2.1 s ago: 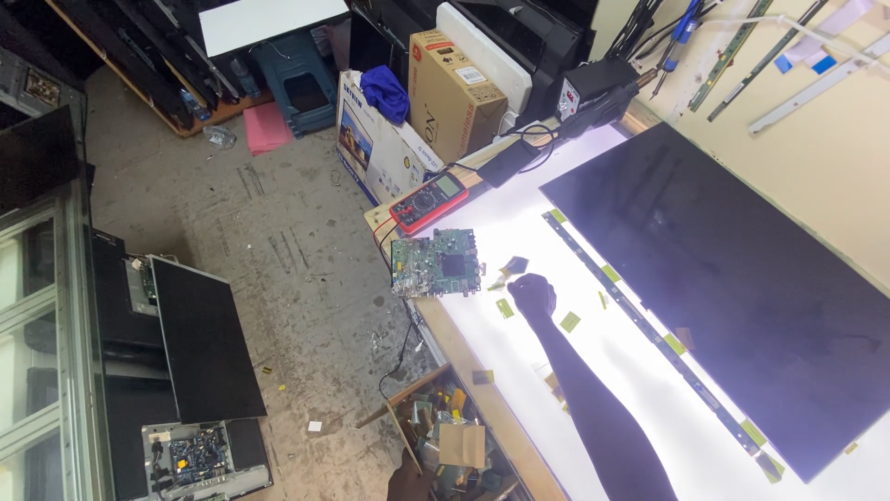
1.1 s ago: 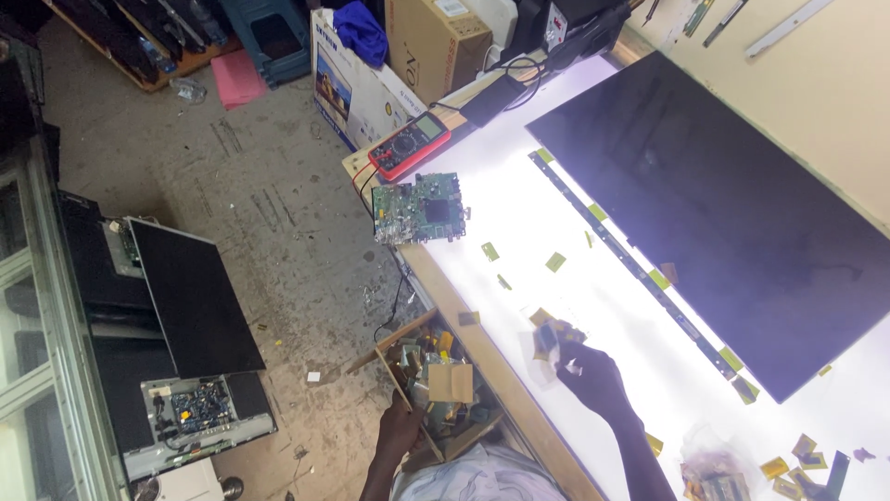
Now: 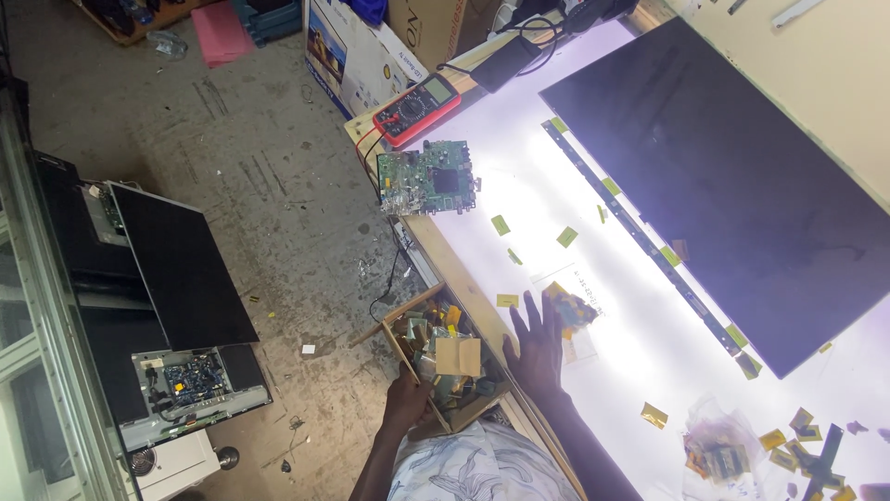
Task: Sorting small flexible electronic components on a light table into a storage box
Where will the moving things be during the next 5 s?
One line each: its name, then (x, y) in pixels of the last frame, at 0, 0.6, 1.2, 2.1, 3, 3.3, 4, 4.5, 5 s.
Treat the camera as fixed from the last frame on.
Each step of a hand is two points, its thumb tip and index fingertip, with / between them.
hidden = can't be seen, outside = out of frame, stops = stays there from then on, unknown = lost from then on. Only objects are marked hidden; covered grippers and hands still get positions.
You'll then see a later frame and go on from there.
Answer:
open cardboard box of flex parts: (445, 356) (446, 357) (447, 357) (401, 354) (590, 111) (602, 132) stops
clear bag with black-lettered label: (576, 334) (576, 334) (576, 334) (576, 334) (576, 334) (576, 334) (558, 342) (575, 347) (570, 323)
left hand: (427, 385)/(417, 369) (427, 381)/(418, 373) (433, 370)/(424, 376) (387, 387)/(385, 389) (566, 72)/(556, 70) (596, 101)/(592, 94) (567, 337)/(598, 306) (577, 329)/(564, 327) (581, 327)/(568, 333)
right hand: (508, 334)/(512, 308) (510, 333)/(513, 309) (495, 320)/(500, 294) (538, 376)/(535, 350) (582, 351)/(592, 332) (568, 339)/(605, 335) (578, 337)/(594, 340) (570, 345)/(575, 352) (567, 335)/(575, 338)

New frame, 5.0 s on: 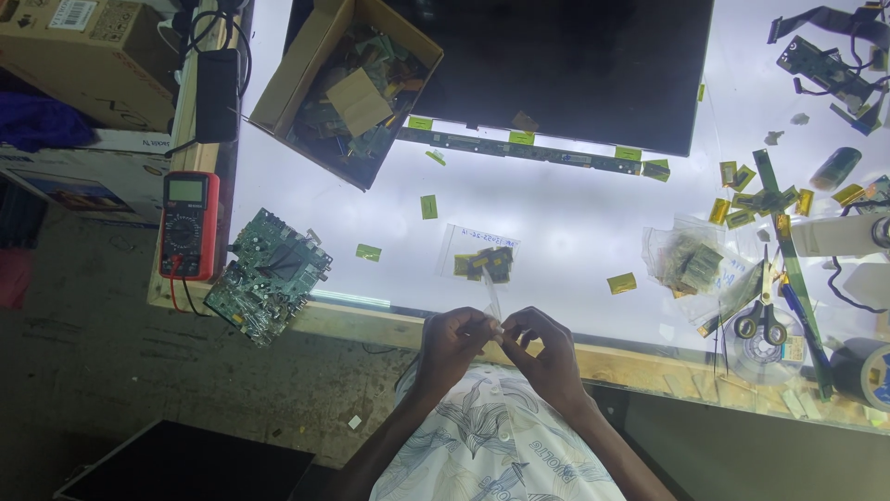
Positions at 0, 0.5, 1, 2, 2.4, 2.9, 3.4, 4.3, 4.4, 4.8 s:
clear bag with black-lettered label: (492, 301) (493, 316) (499, 321) (524, 320) (536, 319) (596, 288) (575, 268) stops
bunch of yellow-green flex chips: hidden hidden hidden (498, 322) (505, 322) (499, 314) (515, 329) (516, 338) stops
left hand: (498, 322)/(495, 329) (498, 321)/(493, 334) (485, 337)/(487, 298) (493, 299)/(513, 290) (493, 295)/(517, 297) (489, 298)/(514, 288) (518, 316)/(529, 327) (518, 324)/(524, 318) (520, 322)/(527, 320) (529, 334)/(533, 323)
right hand: (495, 335)/(503, 330) (501, 334)/(501, 343) (516, 334)/(514, 338) (551, 334)/(554, 336) (558, 339)/(559, 337) (632, 295)/(633, 301) (562, 316)/(563, 289) (554, 324)/(556, 310) (543, 333)/(549, 317) (552, 328)/(555, 329)

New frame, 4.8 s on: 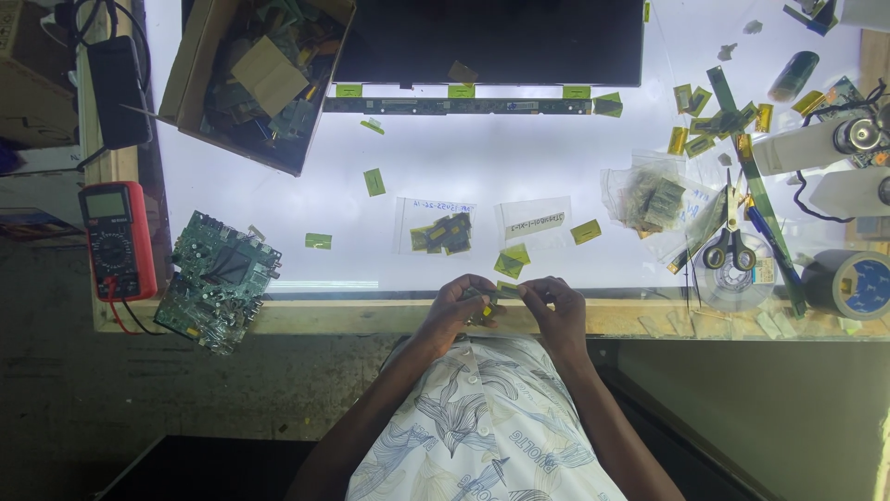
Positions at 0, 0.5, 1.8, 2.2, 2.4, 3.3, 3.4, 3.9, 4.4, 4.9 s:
bunch of yellow-green flex chips: (480, 305) (471, 303) (475, 304) (474, 304) (474, 303) (473, 300) (473, 300) (475, 301) (500, 300) (486, 305)
yellow flex chip: (509, 291) (535, 284) (540, 277) (542, 278) stops
left hand: (491, 299)/(495, 287) (482, 301)/(484, 286) (484, 303)/(489, 287) (484, 302)/(488, 286) (483, 301)/(488, 286) (483, 298)/(488, 282) (482, 296)/(489, 282) (484, 297)/(491, 281) (507, 304)/(515, 276) (495, 301)/(502, 284)
right hand: (515, 289)/(518, 289) (549, 293)/(545, 288) (544, 292)/(558, 278) (537, 293)/(552, 273) (558, 295)/(555, 271) (553, 293)/(566, 283) (554, 292)/(565, 283) (556, 294)/(561, 285) (523, 300)/(527, 296) (533, 298)/(539, 292)

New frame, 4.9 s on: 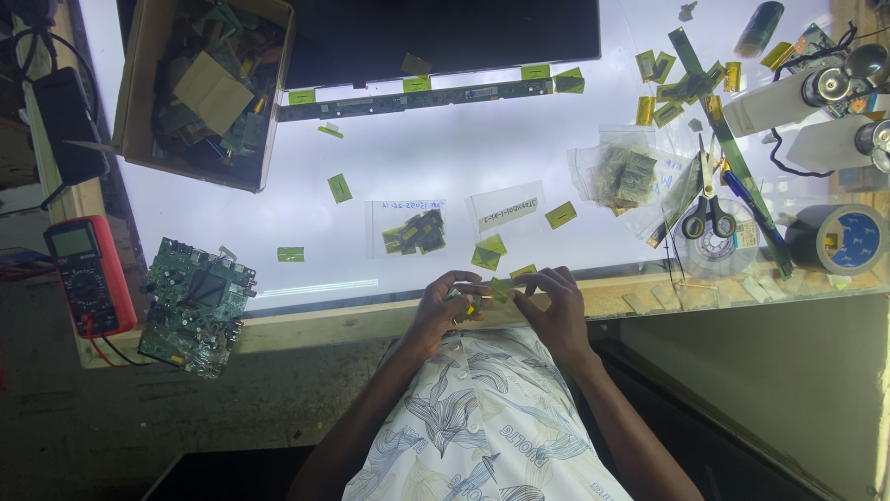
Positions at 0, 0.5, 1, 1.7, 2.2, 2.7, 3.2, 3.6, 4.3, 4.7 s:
yellow flex chip: (523, 271) (524, 277) (630, 175) hidden hidden hidden hidden hidden hidden hidden
yellow flex chip: hidden hidden hidden hidden (505, 280) (517, 275) (510, 281) (523, 272) (525, 264) (525, 264)
left hand: (473, 298)/(479, 279) (463, 297)/(469, 280) (463, 295)/(469, 277) (478, 294)/(484, 256) (474, 296)/(481, 263) (467, 296)/(476, 272) (461, 302)/(473, 273) (455, 304)/(468, 271) (471, 296)/(467, 273) (474, 296)/(468, 273)
right hand: (510, 291)/(516, 284) (521, 287)/(536, 273) (630, 181)/(637, 178) (490, 289)/(499, 278) (519, 278)/(522, 279) (538, 285)/(532, 284) (524, 289)/(519, 285) (537, 284)/(530, 275) (552, 279)/(550, 269) (514, 285)/(542, 263)

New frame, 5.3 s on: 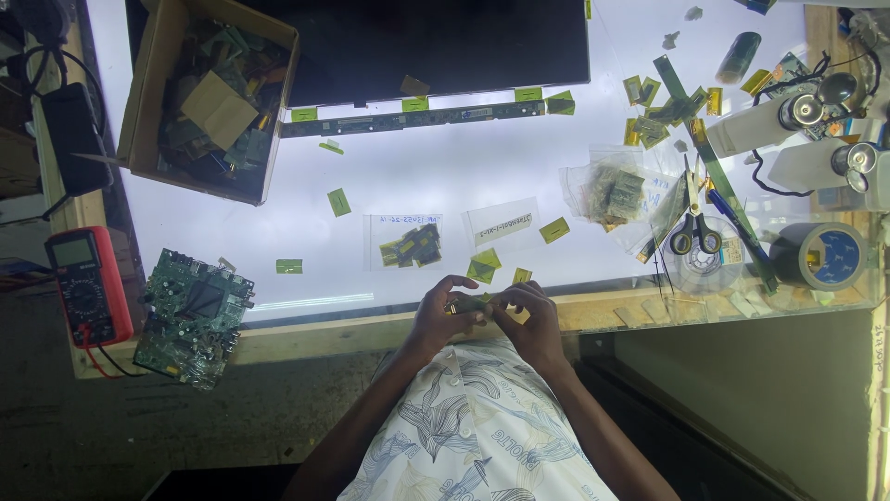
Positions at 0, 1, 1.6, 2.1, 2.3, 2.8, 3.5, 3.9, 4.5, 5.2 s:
yellow-green flex chip: hidden (488, 303) (508, 291) (508, 290) (502, 283) stops
amber flex chip: hidden hidden hidden hidden hidden hidden (505, 298) (503, 290) (506, 299) (531, 247)
left hand: (483, 318)/(474, 289) (481, 311)/(477, 304) (471, 305)/(472, 297) stops
right hand: (482, 309)/(488, 304) (479, 321)/(484, 309) (512, 299)/(516, 304) (515, 294)/(514, 298) (520, 294)/(520, 289) (483, 316)/(482, 312) (514, 296)/(517, 301) (517, 294)/(515, 298) (519, 306)/(518, 309) (546, 251)/(547, 258)

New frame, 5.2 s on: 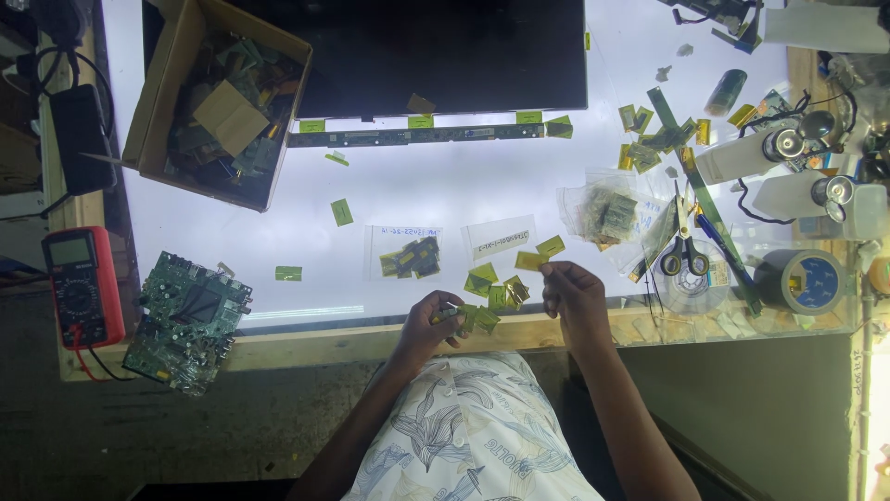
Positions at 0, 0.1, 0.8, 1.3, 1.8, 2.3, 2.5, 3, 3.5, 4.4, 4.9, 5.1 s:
amber flex chip: (530, 262) (574, 218) (640, 144) stops
amber flex chip: hidden hidden hidden hidden hidden (476, 318) (483, 314) (480, 315) (482, 313) (494, 314) (503, 320) (503, 320)
right hand: (543, 266)/(544, 273) (584, 225)/(583, 234) (471, 312)/(471, 306) (492, 310)/(493, 318) (495, 314)/(499, 301) (489, 319)/(489, 318) (486, 327)/(487, 329) (494, 323)/(492, 320) (493, 318)/(492, 326) (505, 319)/(502, 324) (515, 327)/(512, 330) (515, 326)/(514, 331)

